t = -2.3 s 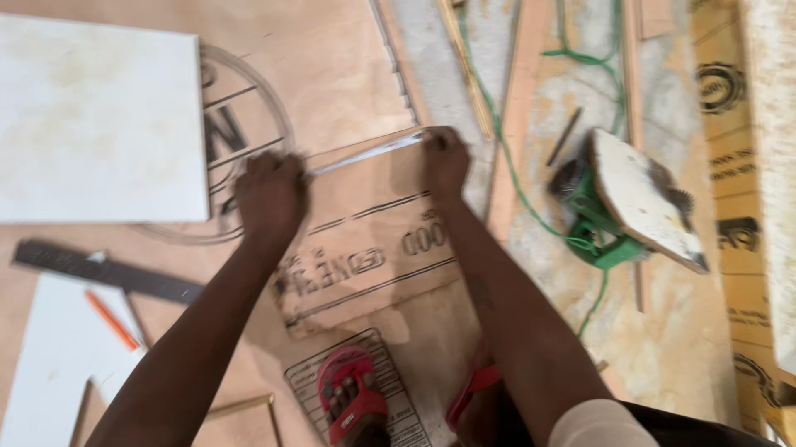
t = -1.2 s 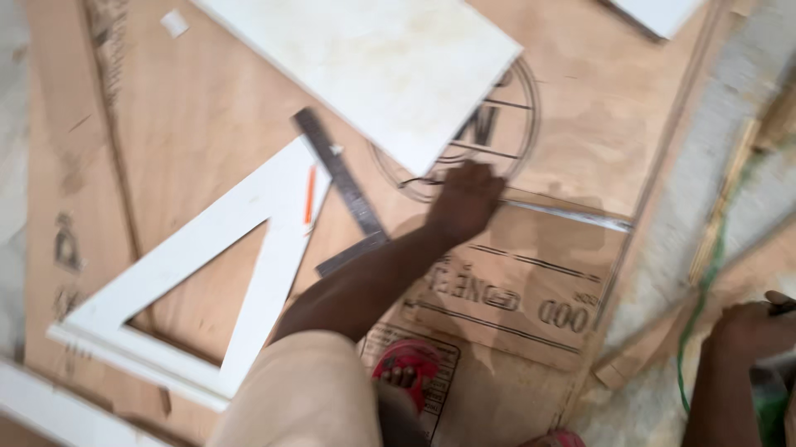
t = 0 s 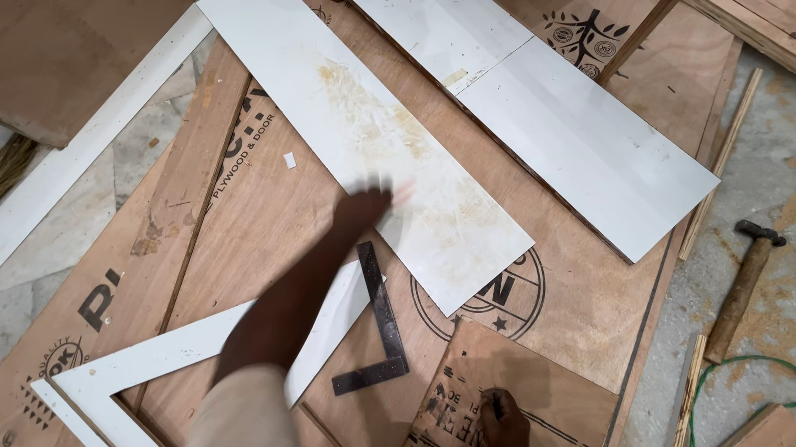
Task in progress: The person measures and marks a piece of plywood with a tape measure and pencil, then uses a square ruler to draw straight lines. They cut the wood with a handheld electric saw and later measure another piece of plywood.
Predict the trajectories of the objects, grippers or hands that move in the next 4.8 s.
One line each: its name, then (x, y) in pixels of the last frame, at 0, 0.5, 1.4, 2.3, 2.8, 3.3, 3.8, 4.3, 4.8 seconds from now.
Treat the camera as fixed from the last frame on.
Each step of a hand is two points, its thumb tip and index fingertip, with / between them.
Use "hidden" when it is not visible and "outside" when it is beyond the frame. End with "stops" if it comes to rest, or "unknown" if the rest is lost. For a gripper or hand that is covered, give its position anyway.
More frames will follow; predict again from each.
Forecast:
blue tape measure: hidden (476, 332) outside (455, 390) (502, 388) (522, 363) (533, 363) (527, 362) (525, 362)
black pencil: (496, 405) (502, 408) outside outside outside (696, 434) (687, 423) (689, 429) outside
orange pen: (400, 195) (394, 51) hidden hidden hidden hidden hidden hidden hidden
small printed plywood piece: (529, 391) (529, 391) (529, 391) (529, 391) (579, 437) (589, 443) (577, 442) outside (566, 445)
left hand: (386, 223)/(383, 199) (525, 310)/(509, 265) outside/(568, 427) (449, 389)/(446, 381) (495, 387)/(493, 381) (513, 362)/(509, 356) (524, 359)/(525, 354) (520, 364)/(521, 350) (518, 366)/(519, 351)
right hand: (486, 398)/(484, 398) (491, 404)/(489, 403) outside/(555, 446) outside (671, 445)/(685, 442) (668, 426)/(674, 430) (665, 418)/(666, 426) (665, 423)/(675, 432) outside

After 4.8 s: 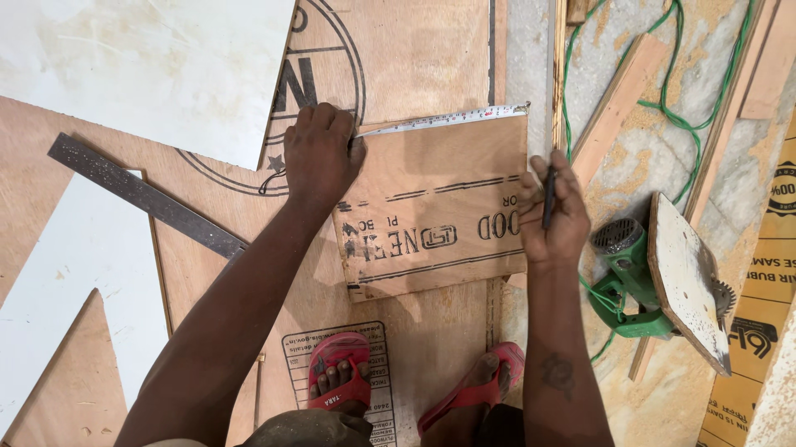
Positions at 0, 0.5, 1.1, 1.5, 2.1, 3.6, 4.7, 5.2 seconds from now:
black pencil: (549, 196) (501, 127) (509, 136) (510, 135) (508, 123) (503, 130) stops
right hand: (562, 175)/(560, 152) (486, 123)/(479, 127) (475, 128)/(477, 127) (473, 129)/(475, 128) (469, 122)/(469, 126) stops

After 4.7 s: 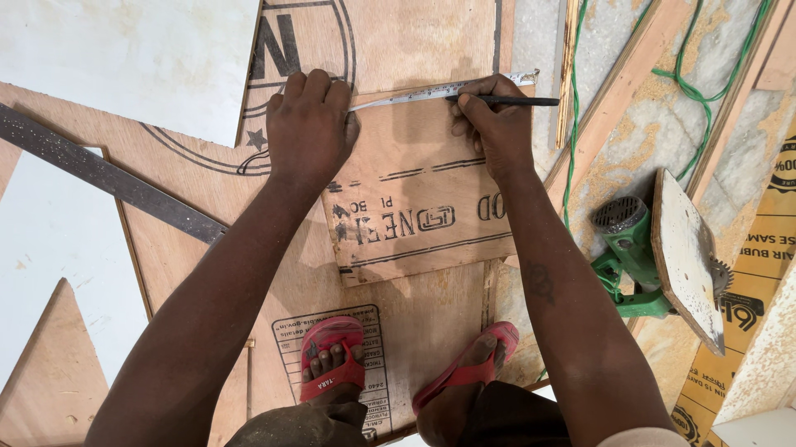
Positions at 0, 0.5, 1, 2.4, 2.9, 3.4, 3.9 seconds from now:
black pencil: (502, 99) (500, 100) (501, 100) (501, 99) (500, 99) (501, 101) (520, 93)
right hand: (463, 96)/(466, 97) (462, 96)/(464, 97) (462, 96)/(464, 98) (461, 97)/(464, 98) (461, 96)/(464, 98) (462, 98)/(464, 99) (483, 90)/(483, 100)

